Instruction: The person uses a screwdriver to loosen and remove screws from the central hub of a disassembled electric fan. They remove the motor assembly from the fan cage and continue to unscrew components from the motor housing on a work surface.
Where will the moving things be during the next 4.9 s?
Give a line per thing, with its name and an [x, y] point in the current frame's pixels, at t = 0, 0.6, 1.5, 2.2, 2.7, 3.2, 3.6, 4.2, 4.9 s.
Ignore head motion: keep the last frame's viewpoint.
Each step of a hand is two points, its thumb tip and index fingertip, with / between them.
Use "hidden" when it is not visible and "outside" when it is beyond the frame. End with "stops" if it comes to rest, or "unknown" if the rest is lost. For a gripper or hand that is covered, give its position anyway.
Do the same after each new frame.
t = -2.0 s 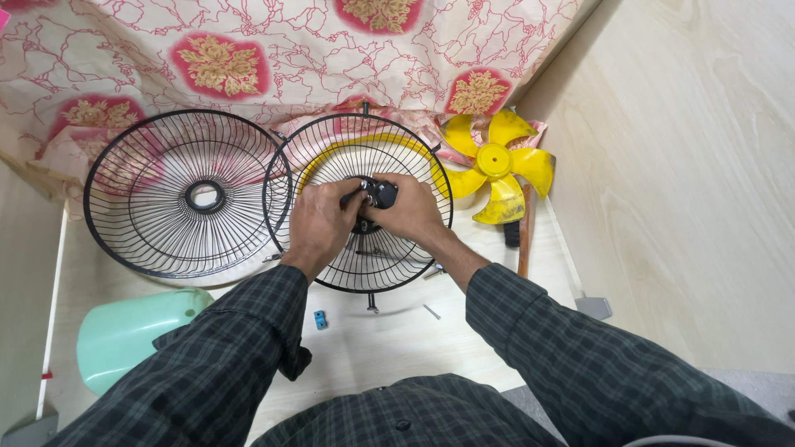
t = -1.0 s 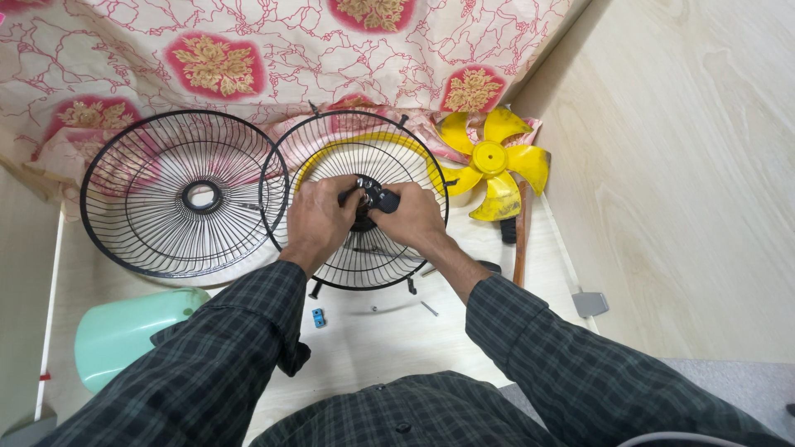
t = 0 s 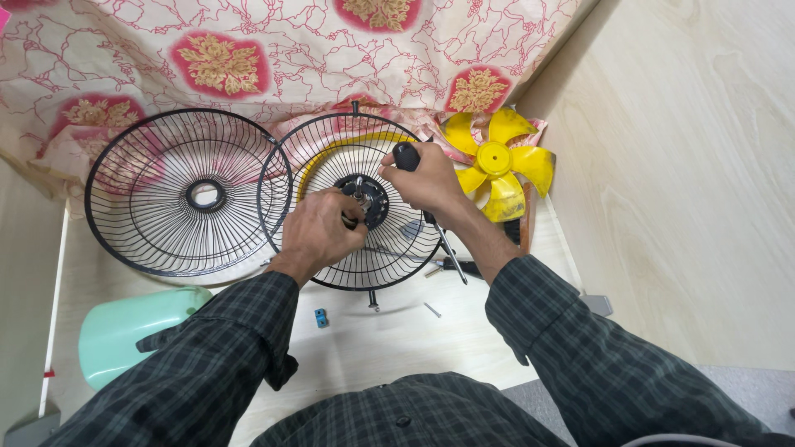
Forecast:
black-handled screwdriver: [429, 214] [374, 202] [371, 197] [385, 195] [428, 221] [511, 218] [473, 259] [467, 258] [465, 238]
left hand: [357, 231]/[358, 225] [358, 225]/[359, 214] [359, 224]/[357, 216] [352, 208]/[345, 204] [374, 198]/[368, 195] [353, 219]/[353, 202] [353, 220]/[352, 196] [349, 224]/[349, 197] [349, 224]/[344, 189]
right hand: [385, 173]/[389, 170] [369, 226]/[363, 210] [367, 222]/[358, 205] [374, 219]/[371, 207] [383, 212]/[387, 201] [469, 183]/[478, 178] [439, 235]/[438, 236] [424, 233]/[434, 236] [421, 203]/[433, 194]

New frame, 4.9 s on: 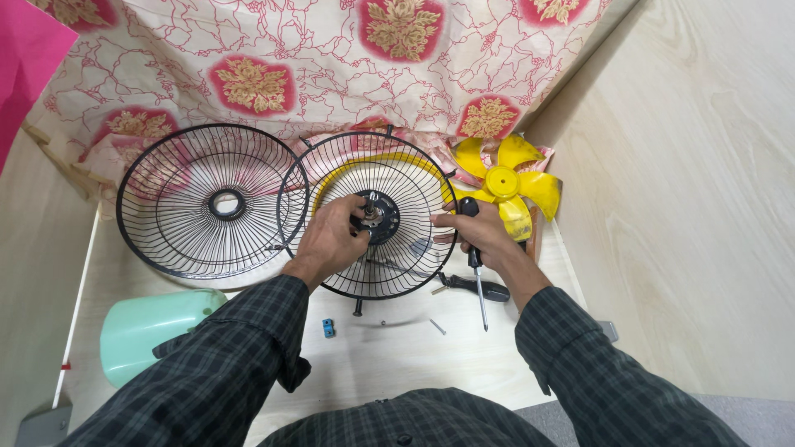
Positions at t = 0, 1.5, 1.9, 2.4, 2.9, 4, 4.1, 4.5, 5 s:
black-handled screwdriver: [475, 255] [448, 222] [431, 235] [430, 241] [430, 245] [411, 202] stops
black wire fan guard with clips: [370, 216] [333, 179] [247, 173] [213, 194] stops
left hand: [362, 236]/[359, 202] [225, 169]/[252, 192] [137, 208]/[178, 225] [120, 234]/[168, 254] [141, 221]/[115, 253] [361, 243]/[367, 220] [360, 246]/[368, 222] [364, 241]/[373, 222] [367, 239]/[371, 217]
right hand: [433, 219]/[445, 210] [424, 159]/[428, 168] [404, 188]/[401, 185] [396, 202]/[396, 197] [392, 212]/[392, 204] [414, 162]/[417, 169] [414, 161]/[418, 170] [399, 169]/[409, 180] [392, 179]/[402, 186]

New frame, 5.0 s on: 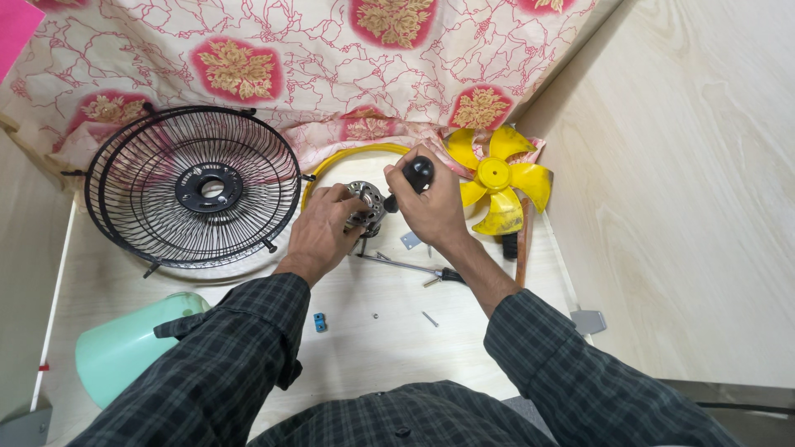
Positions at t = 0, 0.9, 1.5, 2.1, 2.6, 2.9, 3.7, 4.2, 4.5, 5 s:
right hand: [388, 170]/[398, 178] [379, 181]/[408, 167] [386, 195]/[396, 181] [377, 204]/[381, 175] [380, 186]/[398, 179] [390, 191]/[404, 162] [394, 195]/[404, 182] [387, 191]/[407, 185] [392, 196]/[415, 166] [384, 192]/[405, 170]

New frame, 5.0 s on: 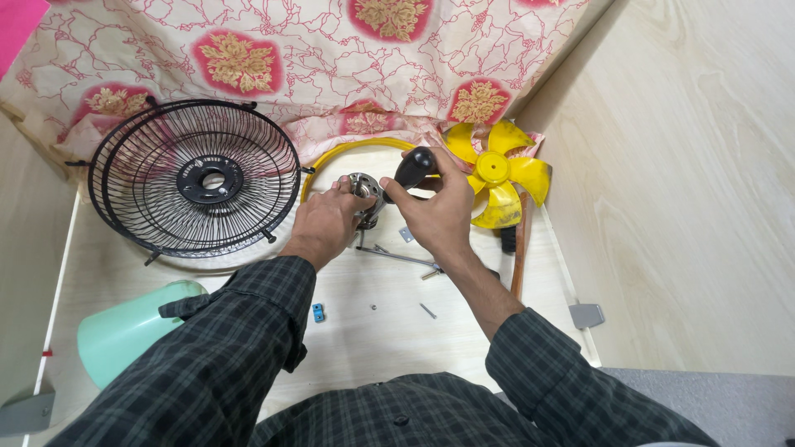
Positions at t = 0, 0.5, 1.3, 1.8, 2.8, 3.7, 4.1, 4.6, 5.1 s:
black-handled screwdriver: [400, 184] [403, 184] [415, 181] [445, 212] [390, 186] [384, 180] stops
left hand: [355, 220]/[374, 202] [356, 218]/[376, 198] [354, 216]/[372, 198] [357, 212]/[360, 205] [355, 227]/[352, 222] [352, 221]/[345, 215] stops
right hand: [384, 182]/[404, 160] [388, 180]/[412, 159] [408, 163]/[433, 138] [404, 172]/[415, 170] [366, 204]/[386, 188] [360, 199]/[396, 189] stops

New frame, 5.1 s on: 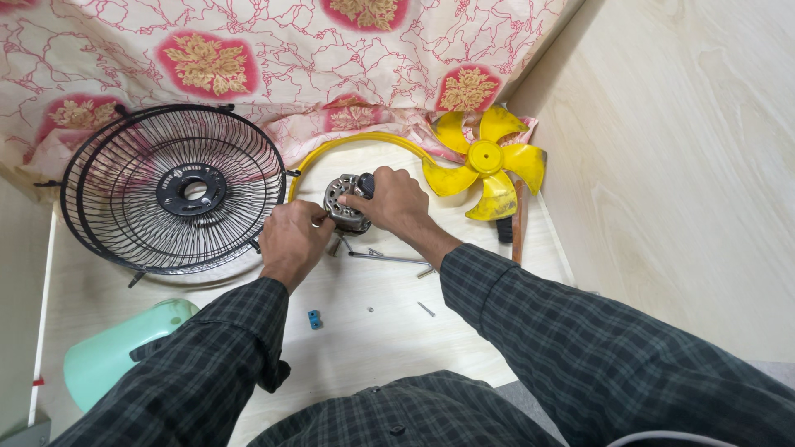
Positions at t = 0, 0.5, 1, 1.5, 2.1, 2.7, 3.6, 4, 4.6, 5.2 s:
black-handled screwdriver: [365, 185] [366, 185] [367, 186] [368, 185] [369, 185] [375, 185] [409, 252] [410, 236] [431, 181] [439, 212]
left hand: [329, 223]/[324, 217] [329, 222]/[323, 218] [330, 216]/[321, 208] [330, 224]/[324, 219] [325, 221]/[313, 209] [330, 222]/[332, 221] [341, 216]/[337, 193] [337, 219]/[330, 198] [341, 236]/[335, 213] [346, 230]/[341, 219]
right hand: [338, 205]/[377, 197] [337, 205]/[377, 199] [338, 204]/[378, 197] [337, 206]/[378, 196] [339, 204]/[375, 199] [350, 195]/[368, 198] [375, 216]/[373, 219] [378, 211]/[380, 193] [441, 152]/[439, 154] [467, 191]/[461, 199]

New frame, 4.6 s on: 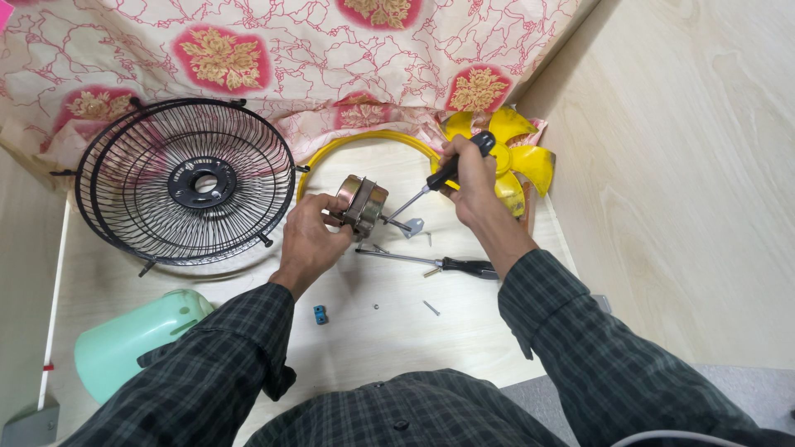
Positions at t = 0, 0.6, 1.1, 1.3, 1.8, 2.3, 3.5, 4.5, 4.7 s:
black-handled screwdriver: [439, 178] [446, 209] [439, 212] [439, 214] [438, 222] [436, 220] [433, 215] [387, 197] [386, 203]
right hand: [450, 148]/[448, 150] [475, 188]/[469, 196] [467, 193]/[461, 200] [466, 196]/[459, 202] [454, 203]/[456, 211] [454, 212]/[458, 216] [459, 205]/[454, 203] [362, 211]/[372, 213] [362, 211]/[368, 213]

